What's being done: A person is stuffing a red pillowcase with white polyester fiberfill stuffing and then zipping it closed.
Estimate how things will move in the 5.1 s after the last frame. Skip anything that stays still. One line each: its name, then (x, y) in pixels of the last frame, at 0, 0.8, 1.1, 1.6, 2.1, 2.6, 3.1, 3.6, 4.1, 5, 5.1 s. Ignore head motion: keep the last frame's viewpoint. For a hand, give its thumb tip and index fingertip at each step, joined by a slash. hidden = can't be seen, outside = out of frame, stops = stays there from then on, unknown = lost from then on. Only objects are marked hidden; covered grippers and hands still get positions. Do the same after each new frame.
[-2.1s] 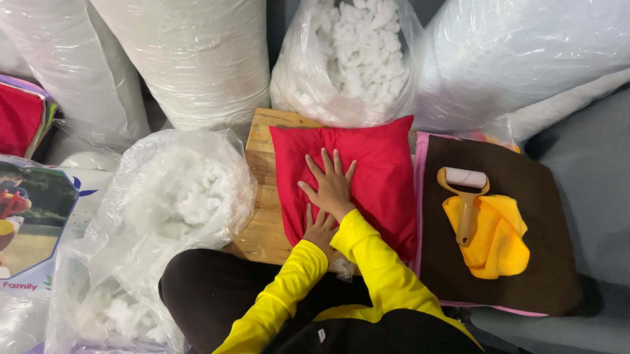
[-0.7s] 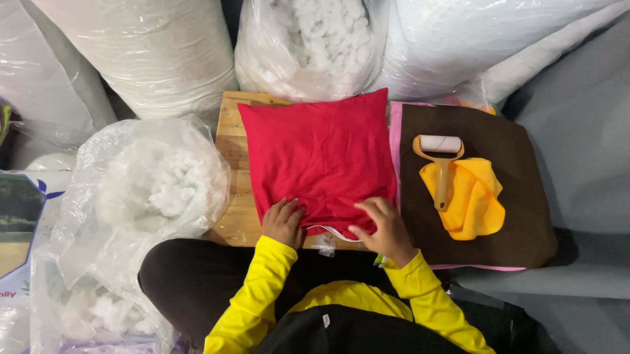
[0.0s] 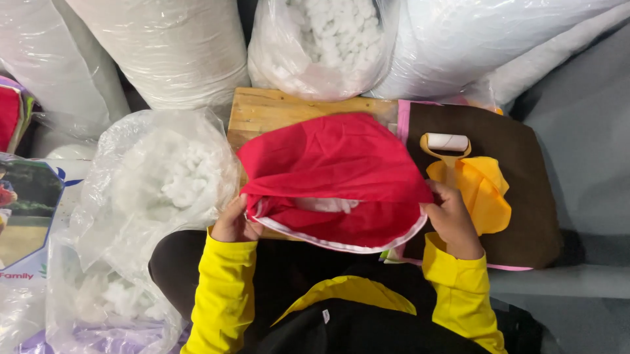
red pillowcase: (335, 179) (337, 189) (338, 182) (328, 186) (333, 187) (340, 190) (330, 204) (328, 207) (332, 207) (340, 206) (341, 196)
left hand: (246, 194)/(258, 188) (233, 159)/(273, 168) (238, 158)/(249, 145) (274, 171)/(248, 152) (239, 158)/(252, 152) (342, 212)/(348, 197) (294, 187)/(297, 179) (316, 203)/(316, 198) (326, 213)/(332, 205) (302, 199)/(300, 162) (298, 179)/(303, 153)
right hand: (418, 209)/(410, 192) (451, 167)/(427, 163) (431, 156)/(426, 165) (402, 166)/(401, 165) (416, 154)/(415, 165) (404, 163)/(416, 148) (358, 220)/(348, 207) (337, 228)/(322, 193) (352, 216)/(338, 206) (321, 228)/(305, 206) (320, 218)/(309, 206)

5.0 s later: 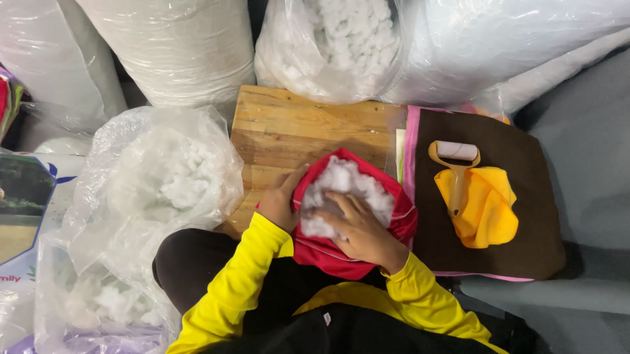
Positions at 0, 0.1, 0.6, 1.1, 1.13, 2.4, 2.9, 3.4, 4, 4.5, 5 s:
red pillowcase: (349, 211) (351, 202) (343, 171) (335, 184) (336, 182) (347, 166) (346, 158) (346, 157) (344, 157) (349, 163) (349, 163)
clump of white fiberfill: hidden hidden hidden hidden hidden hidden hidden hidden hidden (199, 161) (176, 168)
left hand: (310, 203)/(309, 165) (308, 183)/(314, 156) (289, 172)/(310, 149) (285, 183)/(297, 147) (283, 183)/(294, 144) (300, 181)/(319, 158) (320, 176)/(308, 134) (311, 188)/(301, 139) (300, 175)/(290, 144) (193, 160)/(187, 150) (150, 147)/(134, 130)
right hand: (329, 234)/(314, 211) (329, 223)/(317, 210) (328, 197)/(315, 173) (320, 196)/(314, 169) (319, 190)/(317, 170) (334, 166)/(325, 155) (341, 181)/(335, 174) (363, 171)/(366, 155) (318, 197)/(322, 197) (192, 184)/(188, 174) (186, 180)/(183, 154)

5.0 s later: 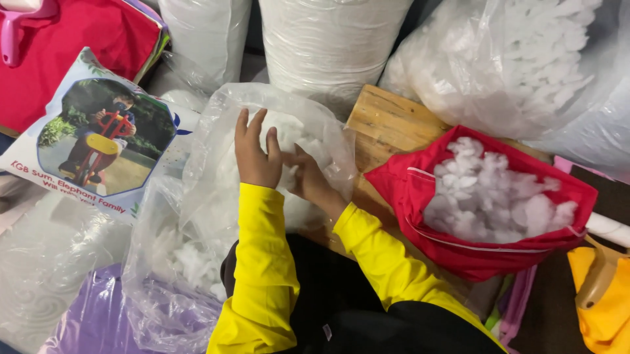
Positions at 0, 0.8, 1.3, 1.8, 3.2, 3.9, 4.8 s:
red pillowcase: (487, 203) (487, 203) (487, 203) (487, 203) (479, 211) (475, 208) (482, 206)
clump of white fiberfill: (283, 157) (474, 180) (481, 180) (475, 193) (486, 202) hidden hidden
small tuft of white fiberfill: hidden hidden hidden (383, 210) (383, 210) (383, 210) (469, 251)
left hand: (274, 132)/(266, 111) (476, 235)/(468, 127) (435, 175)/(443, 143) (453, 183)/(463, 148) (472, 202)/(481, 184) (390, 170)/(389, 147) (427, 203)/(397, 157)
right hand: (285, 170)/(287, 143) (430, 188)/(442, 158) (520, 212)/(543, 189) (494, 208)/(508, 174) (504, 215)/(505, 179) (538, 223)/(542, 227) (464, 258)/(447, 249)

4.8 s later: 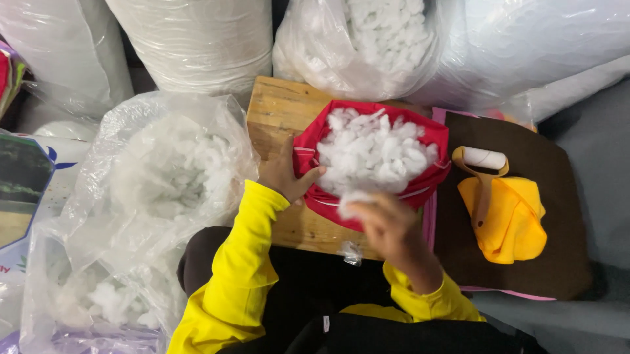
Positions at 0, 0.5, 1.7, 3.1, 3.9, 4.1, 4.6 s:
red pillowcase: (372, 165) (367, 156) (372, 164) (367, 172) (363, 165) (360, 158) (357, 157)
left hand: (326, 174)/(294, 139) (311, 160)/(299, 123) (351, 164)/(362, 130) (315, 158)/(290, 144) (296, 138)/(297, 135) (287, 135)/(284, 120) (269, 137)/(268, 125)
right hand: (358, 213)/(341, 209) (367, 172)/(365, 144) (371, 161)/(369, 142) (450, 174)/(455, 166) (438, 153)/(432, 150) (434, 156)/(443, 139) (441, 155)/(446, 146)

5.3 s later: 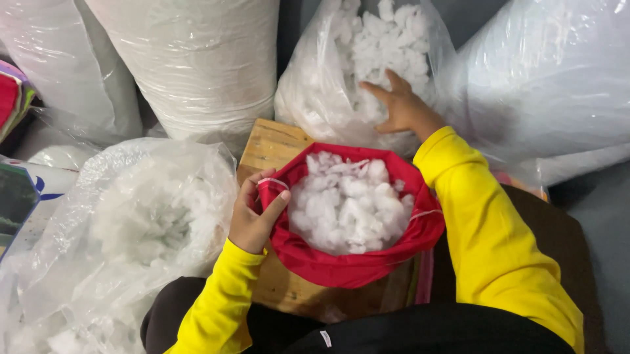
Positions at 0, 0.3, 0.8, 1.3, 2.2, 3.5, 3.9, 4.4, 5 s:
red pillowcase: (352, 214) (351, 212) (348, 223) (343, 234) (341, 225) (336, 235) (338, 230) (337, 239) (340, 231)
clump of white fiberfill: hidden (381, 89) (404, 85) (440, 128) (374, 200) (362, 215) (347, 217) (341, 216) (351, 210)
left hand: (287, 194)/(274, 173) (296, 201)/(281, 176) (292, 209)/(279, 181) (297, 208)/(274, 173) (332, 193)/(321, 162) (321, 207)/(328, 167) (340, 226)/(351, 188) (320, 173)/(316, 163) (343, 249)/(358, 182)
right hand: (380, 131)/(363, 85) (370, 116)/(363, 108) (410, 73)/(412, 46) (442, 142)/(452, 109) (379, 188)/(378, 145) (393, 226)/(386, 212) (357, 219)/(367, 198) (319, 266)/(355, 211) (355, 226)/(360, 188)

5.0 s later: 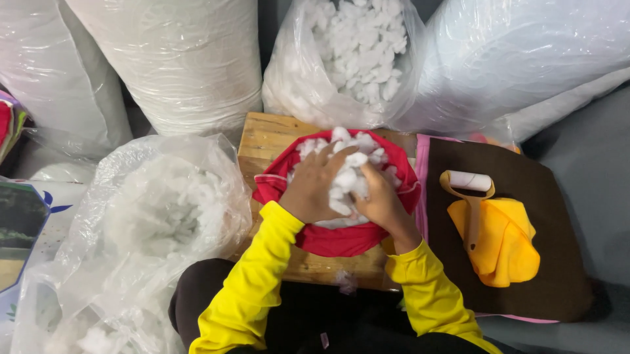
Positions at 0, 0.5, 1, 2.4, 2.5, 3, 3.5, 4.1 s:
red pillowcase: (340, 194) (341, 201) (339, 199) (342, 201) (340, 200) (346, 203) (343, 198) (365, 196)
left hand: (345, 212)/(349, 148) (320, 206)/(324, 149) (308, 192)/(316, 144) (340, 198)/(343, 158) (336, 198)/(342, 165) (288, 204)/(292, 139) (249, 177)/(271, 177) (270, 186)/(279, 168)
right hand: (352, 192)/(352, 157) (381, 188)/(385, 164) (369, 196)/(362, 176) (351, 204)/(349, 182) (357, 205)/(357, 180) (428, 200)/(422, 194) (421, 183)/(407, 181) (457, 182)/(449, 169)

